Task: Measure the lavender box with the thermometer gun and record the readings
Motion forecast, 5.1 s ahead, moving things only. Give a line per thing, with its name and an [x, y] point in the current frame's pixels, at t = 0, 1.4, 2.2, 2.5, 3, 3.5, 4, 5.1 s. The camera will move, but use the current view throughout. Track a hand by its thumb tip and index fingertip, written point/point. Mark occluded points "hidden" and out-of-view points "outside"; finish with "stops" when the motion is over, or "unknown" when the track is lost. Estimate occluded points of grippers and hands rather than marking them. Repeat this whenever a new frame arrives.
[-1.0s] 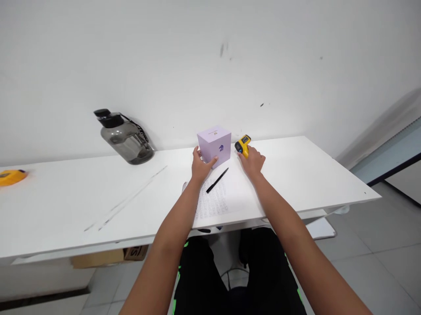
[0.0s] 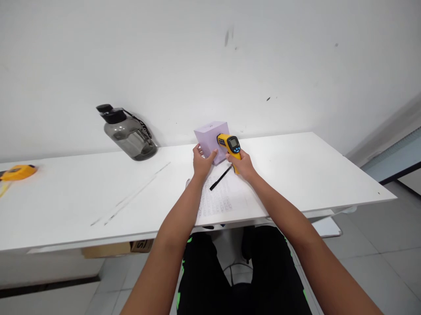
yellow and black thermometer gun: [232, 146] [233, 147] [249, 139] [247, 140] [247, 139] [244, 141] [244, 141] [257, 147]
lavender box: [212, 141] [216, 141] [220, 142] stops
left hand: [216, 150]/[200, 143] [220, 151]/[204, 140] [221, 155]/[204, 141] [222, 155]/[204, 141] [222, 155]/[204, 140] [223, 154]/[204, 139] [223, 154]/[204, 139] [221, 161]/[210, 155]
right hand: [223, 154]/[228, 153] [223, 154]/[230, 155] [235, 145]/[244, 146] [234, 145]/[242, 146] [234, 144]/[241, 144] [231, 146]/[238, 144] [232, 146]/[239, 144] [247, 155]/[256, 148]

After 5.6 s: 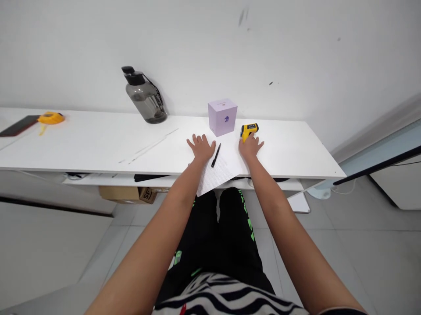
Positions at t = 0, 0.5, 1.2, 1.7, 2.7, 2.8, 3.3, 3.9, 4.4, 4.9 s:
black pen: [216, 156] [219, 158] [217, 159] [219, 155] [237, 153] stops
sheet of paper with writing: [219, 168] [220, 168] [214, 161] [216, 162] [215, 155] stops
left hand: [217, 140]/[209, 134] [219, 142]/[214, 139] [221, 144]/[221, 138] [213, 158]/[217, 150] [216, 156]/[214, 147] stops
right hand: [242, 139]/[252, 132] [241, 142]/[249, 133] [237, 139]/[244, 131] [225, 154]/[222, 156] [222, 146]/[231, 156] [222, 147]/[231, 156] [223, 149]/[231, 156] stops

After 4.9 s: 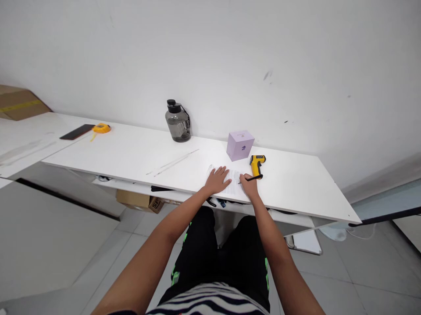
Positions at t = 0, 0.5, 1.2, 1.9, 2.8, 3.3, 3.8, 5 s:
yellow and black thermometer gun: [256, 163] [256, 163] [256, 163] [256, 163] [258, 159] [266, 152] [259, 158] [244, 160]
black pen: [251, 179] [253, 179] [252, 179] [254, 179] [231, 168] [233, 166] [234, 167] [224, 170]
left hand: [230, 180]/[228, 170] [230, 180]/[228, 171] [230, 180]/[229, 171] [230, 180]/[229, 171] [227, 174]/[227, 165] [228, 171]/[228, 165] [225, 172]/[229, 169] [223, 170]/[223, 170]
right hand: [241, 175]/[246, 182] [241, 175]/[246, 182] [241, 175]/[247, 182] [244, 170]/[242, 180] [253, 164]/[259, 158] [260, 156]/[263, 154] [245, 163]/[249, 160] [245, 151]/[237, 157]

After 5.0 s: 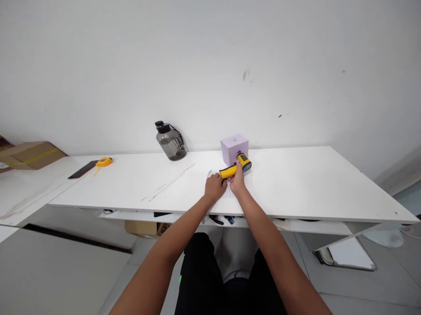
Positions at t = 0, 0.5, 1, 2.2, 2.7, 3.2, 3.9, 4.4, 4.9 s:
yellow and black thermometer gun: [239, 166] [239, 164] [238, 164] [239, 165] [239, 166] [238, 166] [239, 165] [253, 160] [267, 156]

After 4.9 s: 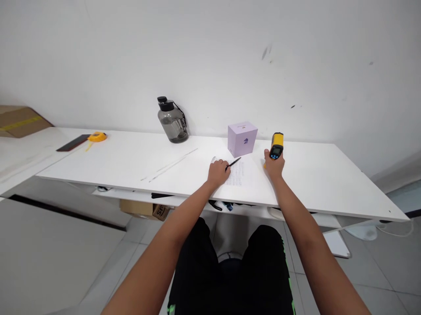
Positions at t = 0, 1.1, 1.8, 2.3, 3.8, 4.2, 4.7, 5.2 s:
black pen: [233, 164] [233, 163] [235, 166] [238, 166] [261, 170] [257, 168] stops
left hand: [227, 167]/[228, 167] [227, 167]/[228, 168] [224, 164]/[227, 164] [229, 164]/[231, 164] [233, 167]/[227, 158] stops
right hand: [264, 148]/[269, 151] [262, 153]/[286, 141] [250, 163]/[249, 157] [244, 166]/[243, 166] [243, 165]/[244, 164] [241, 166]/[242, 167] [243, 172]/[241, 164] [244, 171]/[242, 164]

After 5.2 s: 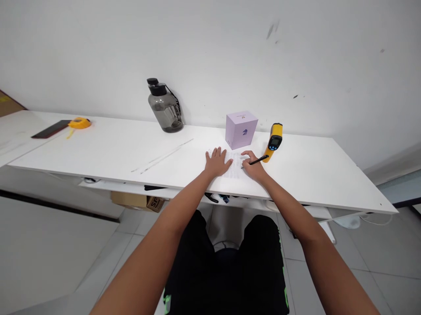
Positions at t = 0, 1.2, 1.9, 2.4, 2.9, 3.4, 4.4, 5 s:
black pen: [255, 161] [255, 161] [255, 161] [255, 161] [255, 160] [251, 166] [238, 158] [237, 160]

